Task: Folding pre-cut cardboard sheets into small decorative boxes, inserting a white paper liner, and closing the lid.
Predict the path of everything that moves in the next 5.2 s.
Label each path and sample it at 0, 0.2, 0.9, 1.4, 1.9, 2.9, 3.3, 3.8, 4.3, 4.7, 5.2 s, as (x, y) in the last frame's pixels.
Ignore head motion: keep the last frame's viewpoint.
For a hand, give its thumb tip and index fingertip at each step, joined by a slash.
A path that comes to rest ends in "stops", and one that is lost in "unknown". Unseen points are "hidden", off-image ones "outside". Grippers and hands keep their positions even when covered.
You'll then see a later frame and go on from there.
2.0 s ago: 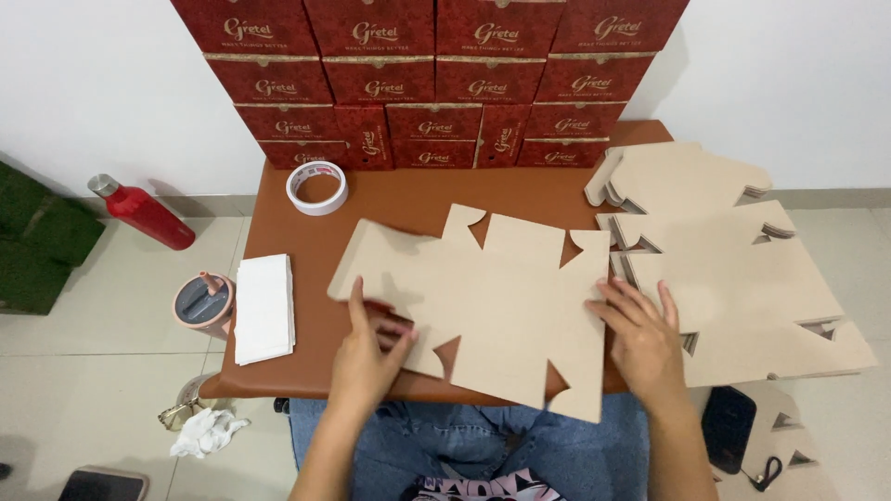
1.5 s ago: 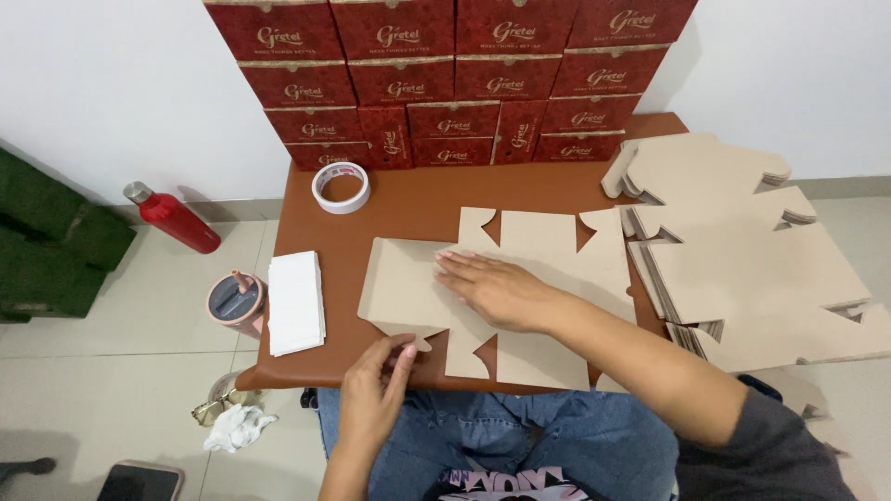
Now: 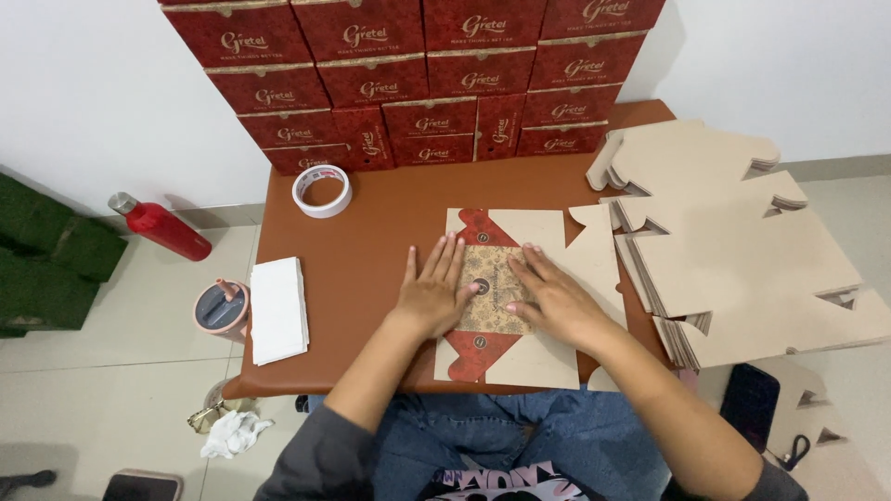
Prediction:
pre-cut cardboard box with red sides and patterned lid: (526, 296) (527, 297) (529, 300) (497, 295) (475, 302) (479, 297) (474, 287) (471, 286) (470, 294) (467, 292) (460, 286)
left hand: (478, 280)/(462, 243) (477, 232)/(458, 200) (509, 389)/(447, 309) (404, 325)/(398, 332) (423, 357)/(399, 321) (554, 401)/(567, 335) (498, 332)/(501, 327) (490, 317)/(496, 299) (438, 409)/(450, 327) (432, 340)/(435, 287) (396, 383)/(404, 329)
right hand: (509, 306)/(513, 262) (510, 309)/(513, 264) (508, 277)/(510, 244) (502, 321)/(492, 268) (594, 376)/(582, 358) (588, 362)/(588, 336) (576, 356)/(580, 322) (507, 373)/(512, 328) (485, 373)/(481, 328) (481, 384)/(464, 344) (432, 382)/(420, 343)

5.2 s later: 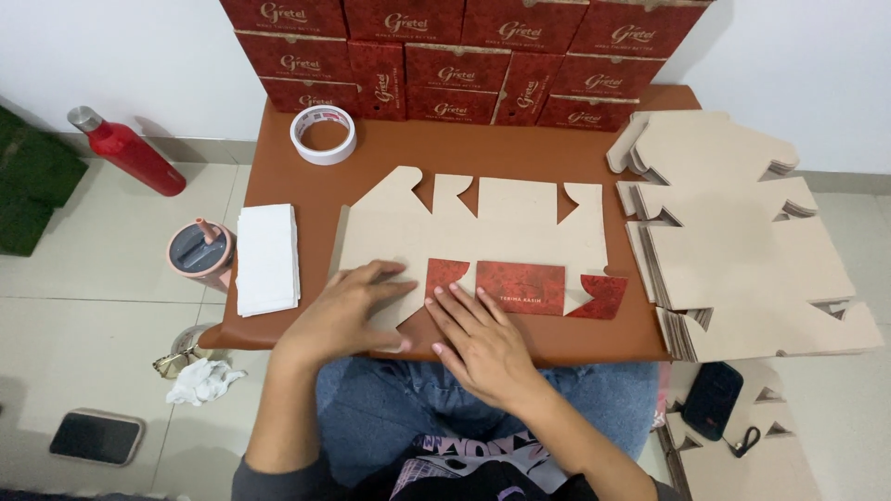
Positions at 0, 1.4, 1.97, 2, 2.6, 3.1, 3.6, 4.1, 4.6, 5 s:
pre-cut cardboard box with red sides and patterned lid: (473, 250) (471, 258) (484, 271) (486, 271) (467, 255) (451, 250) (450, 254) (463, 262) (450, 262) (448, 271)
left hand: (397, 343)/(410, 290) (425, 292)/(432, 278) (430, 338)/(431, 342) (431, 335)/(431, 339) (405, 263)/(386, 247) (520, 368)/(521, 308) (522, 367)/(522, 310) (506, 376)/(508, 362) (501, 366)/(500, 307) (497, 361)/(495, 316)
right hand: (434, 346)/(424, 305) (535, 336)/(532, 318) (664, 312)/(627, 281) (668, 316)/(621, 289) (496, 414)/(475, 382) (571, 326)/(575, 288) (529, 333)/(528, 288) (575, 323)/(550, 304) (498, 339)/(508, 296) (543, 228)/(556, 213)

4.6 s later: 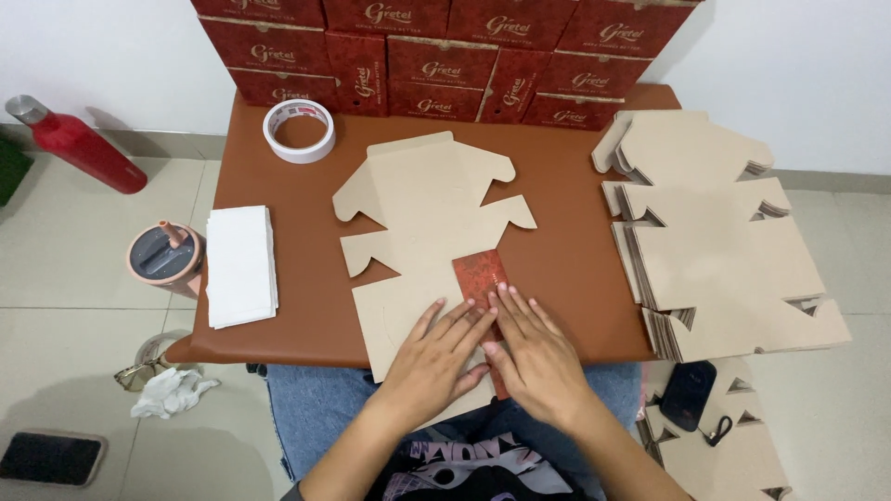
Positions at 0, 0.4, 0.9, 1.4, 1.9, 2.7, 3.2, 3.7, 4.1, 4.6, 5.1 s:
pre-cut cardboard box with red sides and patterned lid: (437, 264) (436, 273) (434, 273) (432, 270) (428, 270) (438, 286) (470, 283) (475, 270) (469, 264) (460, 264) (482, 268)
left hand: (492, 368)/(489, 309) (487, 364)/(484, 319) (487, 357)/(487, 315) (485, 356)/(482, 314) (485, 357)/(481, 315) (374, 354)/(402, 329) (484, 352)/(484, 347) (509, 309)/(506, 309) (503, 313)/(506, 315) (497, 318)/(514, 317) (474, 353)/(478, 360)
right hand: (488, 341)/(496, 297) (530, 228)/(541, 213) (463, 278)/(470, 235) (488, 208)/(499, 189) (435, 194)/(448, 163) (548, 381)/(557, 338) (618, 288)/(642, 261) (581, 373)/(575, 362) (561, 341)/(556, 341) (533, 332)/(529, 334) (622, 334)/(589, 321)

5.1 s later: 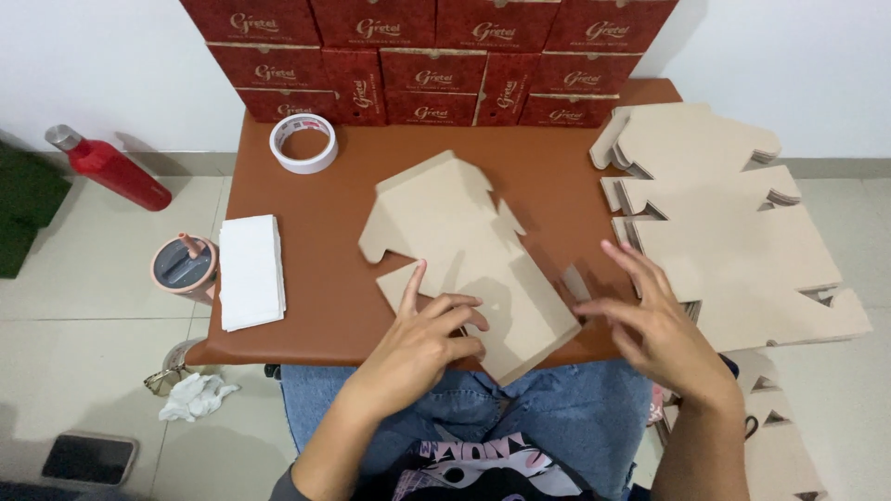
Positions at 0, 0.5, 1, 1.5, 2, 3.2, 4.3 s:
left hand: (466, 351)/(471, 358) (403, 338)/(403, 307) (415, 343)/(417, 336) (420, 341)/(421, 332) (421, 342)/(426, 310) (435, 325)/(431, 323) (447, 334)/(439, 320)
right hand: (620, 326)/(585, 315) (442, 366)/(427, 342) (468, 318)/(475, 315) (469, 313)/(474, 312) (518, 307)/(505, 275) (504, 306)/(499, 312) (564, 295)/(573, 269)

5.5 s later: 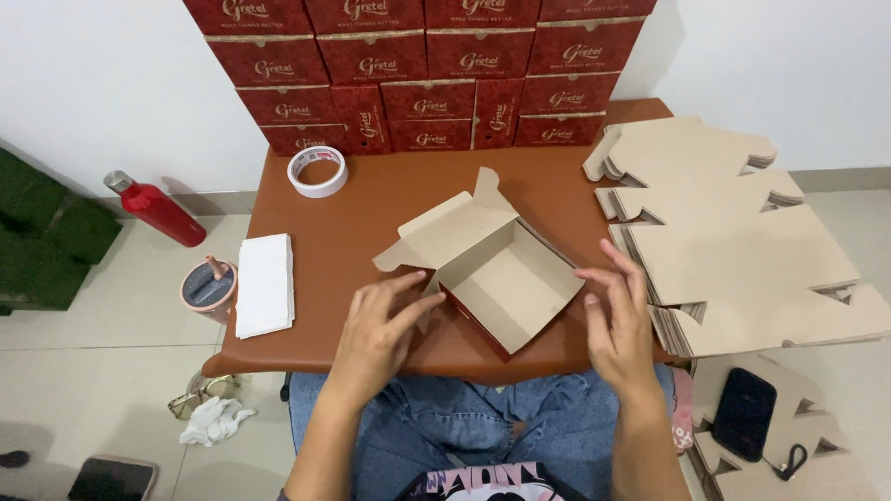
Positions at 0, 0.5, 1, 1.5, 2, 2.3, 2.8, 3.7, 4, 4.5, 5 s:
white paper liner: (265, 284) (265, 284) (265, 284) (265, 284) (265, 284) (265, 284) (265, 284) (265, 284) (257, 273) (247, 278) (298, 307)
left hand: (408, 316)/(442, 294) (457, 309)/(459, 308) (451, 311)/(451, 308) (462, 315)/(458, 316) (469, 316)/(490, 296) (466, 312)/(483, 307) (485, 352)/(479, 301) (209, 329)/(200, 309) (224, 333)/(202, 307) (226, 333)/(203, 302) (264, 319)/(254, 300)
right hand: (592, 298)/(578, 279) (498, 331)/(510, 342) (495, 339)/(503, 347) (492, 343)/(503, 351) (495, 338)/(505, 347) (488, 340)/(504, 349) (538, 341)/(535, 300) (312, 362)/(294, 345) (240, 323)/(227, 306) (237, 305)/(227, 303) (332, 301)/(320, 294)

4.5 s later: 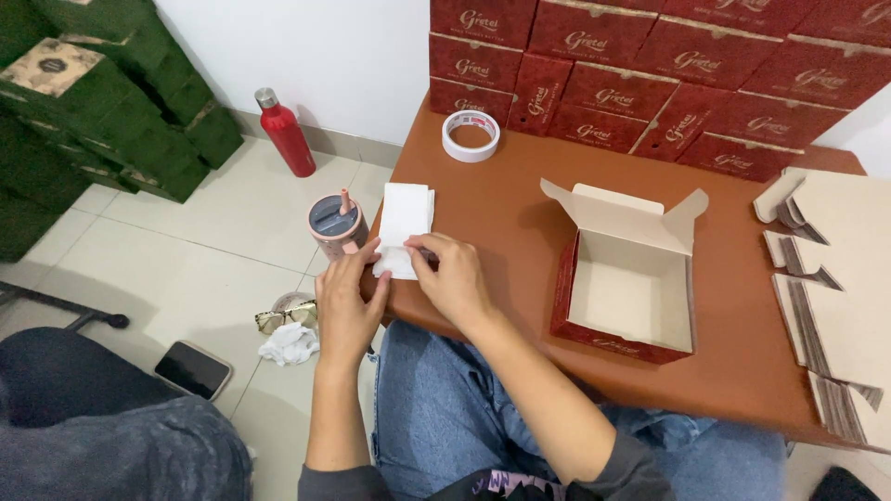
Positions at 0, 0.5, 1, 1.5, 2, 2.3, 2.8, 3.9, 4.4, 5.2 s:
pre-cut cardboard box with red sides and patterned lid: (626, 276) (626, 276) (626, 276) (626, 276) (626, 276) (632, 279) (664, 281) (641, 307) (668, 305) (654, 306)
white paper liner: (404, 231) (481, 275) (645, 300) (636, 310) (650, 317) (650, 317) (650, 317) (650, 317) (650, 317) hidden
left hand: (389, 277)/(381, 241) (460, 277)/(457, 255) (607, 270)/(627, 269) (602, 277)/(618, 268) (590, 169)/(573, 160) (571, 184)/(572, 167) (588, 252)/(596, 237) (585, 316)/(602, 267) (620, 295)/(646, 271) (625, 335)/(637, 304)
right hand: (414, 254)/(405, 250) (562, 281)/(561, 270) (696, 310)/(694, 309) (675, 303)/(674, 302) (743, 209)/(753, 208) (724, 208)/(730, 196) (798, 310)/(810, 298) (724, 351)/(738, 332) (783, 346)/(783, 296) (736, 385)/(734, 333)

